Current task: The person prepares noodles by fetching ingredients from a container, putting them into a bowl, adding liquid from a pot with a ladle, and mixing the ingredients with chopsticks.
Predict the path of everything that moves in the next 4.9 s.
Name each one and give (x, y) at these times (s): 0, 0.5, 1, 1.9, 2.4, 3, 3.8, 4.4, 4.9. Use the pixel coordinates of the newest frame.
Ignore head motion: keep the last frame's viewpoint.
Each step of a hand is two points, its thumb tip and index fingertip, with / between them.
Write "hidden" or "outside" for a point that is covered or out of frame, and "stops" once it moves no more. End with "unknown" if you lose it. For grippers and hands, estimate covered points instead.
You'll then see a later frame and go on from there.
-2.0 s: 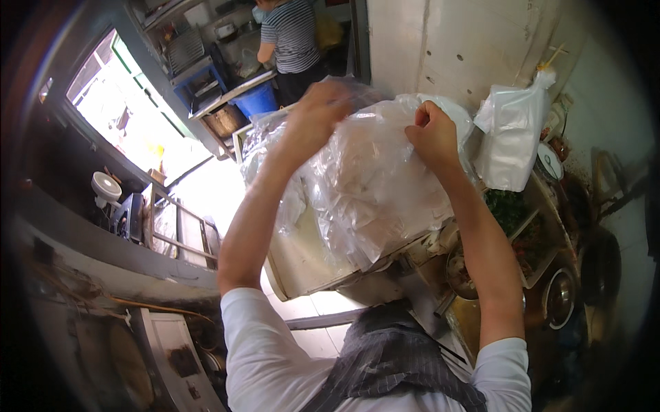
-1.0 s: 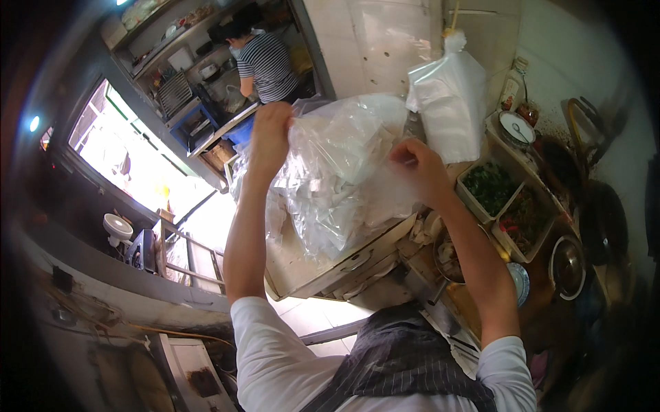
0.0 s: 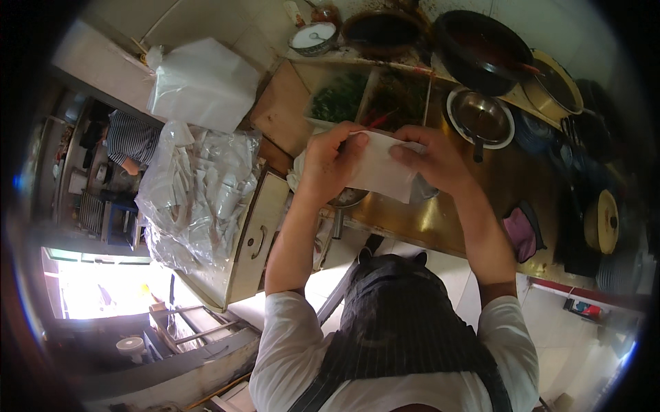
white paper napkin: (384, 166) (348, 172) (334, 181) (337, 172) (336, 169) (336, 166) (345, 152) (304, 168) (304, 168)
steel mixing bowl with handle: (349, 193) (349, 193) (349, 193) (349, 193) (349, 193) (349, 193) (349, 193) (349, 193) (347, 173)
wooden chopsticks: hidden hidden hidden hidden hidden (338, 188) (342, 184) (345, 181) (323, 181)
blue and white patterned plate: (424, 187) (424, 187) (424, 187) (424, 187) (424, 187) (418, 170) stops
left hand: (366, 140)/(366, 139) (337, 157)/(333, 153) (325, 164)/(326, 168) (334, 159)/(339, 161) (327, 167)/(327, 162) (326, 170)/(330, 162) (347, 153)/(342, 150) (346, 165)/(350, 158) (326, 188)/(321, 185)
right hand: (395, 153)/(386, 140) (350, 157)/(350, 156) (336, 179)/(339, 180) (341, 175)/(338, 171) (346, 168)/(345, 166) (408, 167)/(410, 157) (493, 155)/(490, 158) (485, 158)/(483, 161) (340, 215)/(339, 213)

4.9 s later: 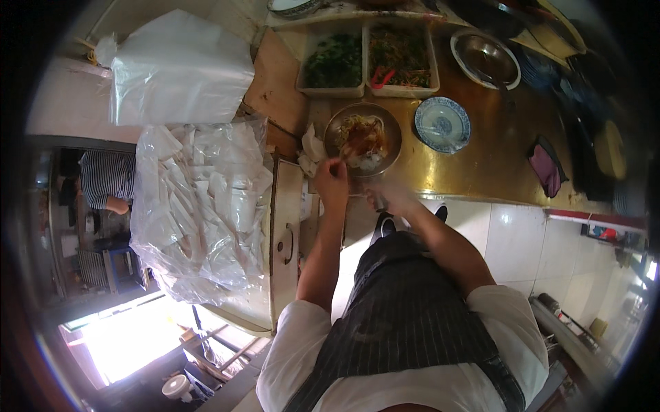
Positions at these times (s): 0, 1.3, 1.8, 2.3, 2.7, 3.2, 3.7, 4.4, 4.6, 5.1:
steel mixing bowl with handle: (363, 140) (451, 138) (457, 140) (473, 141) (455, 143) (469, 141) (466, 141) (461, 138) (453, 140) (442, 143)
wooden chopsticks: (342, 154) (448, 111) (453, 100) (453, 104) (454, 100) (454, 99) (451, 108) (447, 97) (450, 93) (457, 97)
left hand: (348, 162)/(341, 160) (465, 127)/(454, 121) (477, 128)/(470, 123) (468, 121)/(460, 120) (469, 123)/(462, 123) (473, 121)/(465, 120) (468, 126)/(458, 127) (464, 113)/(452, 111) (462, 108)/(450, 108) (471, 91)/(457, 92)
right hand: (369, 188)/(367, 187) (455, 198)/(459, 202) (459, 195)/(462, 197) (458, 196)/(462, 201) (454, 197)/(457, 203) (456, 196)/(459, 201) (452, 196)/(455, 201) (449, 194)/(453, 198) (450, 196)/(454, 201) (444, 200)/(448, 206)

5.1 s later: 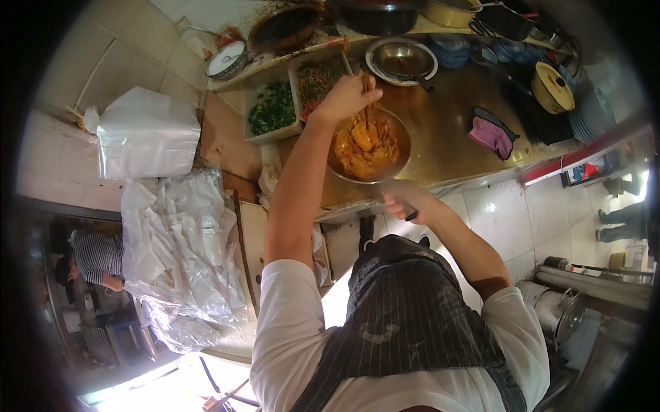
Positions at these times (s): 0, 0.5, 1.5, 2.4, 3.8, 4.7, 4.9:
steel mixing bowl with handle: (369, 145) (371, 149) (387, 128) (369, 129) (381, 126) stops
wooden chopsticks: (365, 101) (358, 112) (333, 125) (325, 133) (332, 122) (344, 115) (340, 125)
left hand: (374, 91)/(364, 97) (361, 93)/(354, 98) (319, 115)/(320, 122) (311, 123)/(312, 131) (323, 108)/(322, 113) (321, 104)/(320, 109) (321, 124)/(323, 131)
right hand: (387, 193)/(392, 197) (391, 195)/(394, 200) (393, 183)/(395, 182) (388, 184)/(391, 182) (394, 183)/(395, 179) stops

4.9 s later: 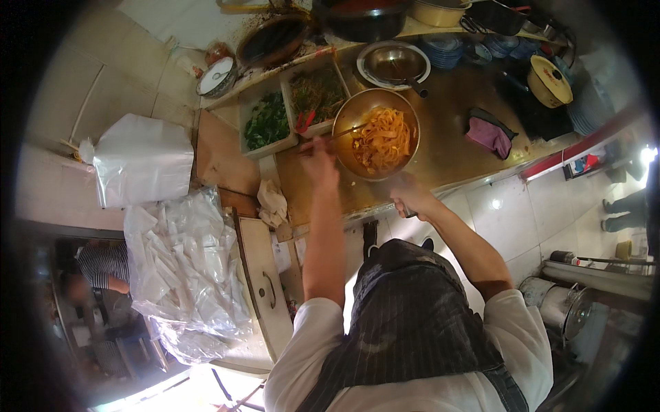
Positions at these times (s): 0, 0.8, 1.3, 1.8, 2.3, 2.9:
steel mixing bowl with handle: (375, 134) (377, 111) (373, 105) (372, 103) (315, 186) (314, 158)
wooden chopsticks: (332, 137) (334, 141) (327, 125) (340, 122) (316, 188) (319, 167)
blue and white patterned plate: hidden (369, 142) (369, 142) (369, 142) (369, 142) (389, 139)
left hand: (314, 137)/(315, 144) (324, 137)/(320, 141) (332, 123)/(330, 127) (337, 117)/(335, 122) (318, 208)/(323, 200) (316, 195)/(321, 184)
right hand: (392, 192)/(393, 187) (404, 160)/(409, 149) (408, 152)/(411, 142) (400, 155)/(407, 145) (361, 207)/(356, 204) (392, 166)/(394, 147)

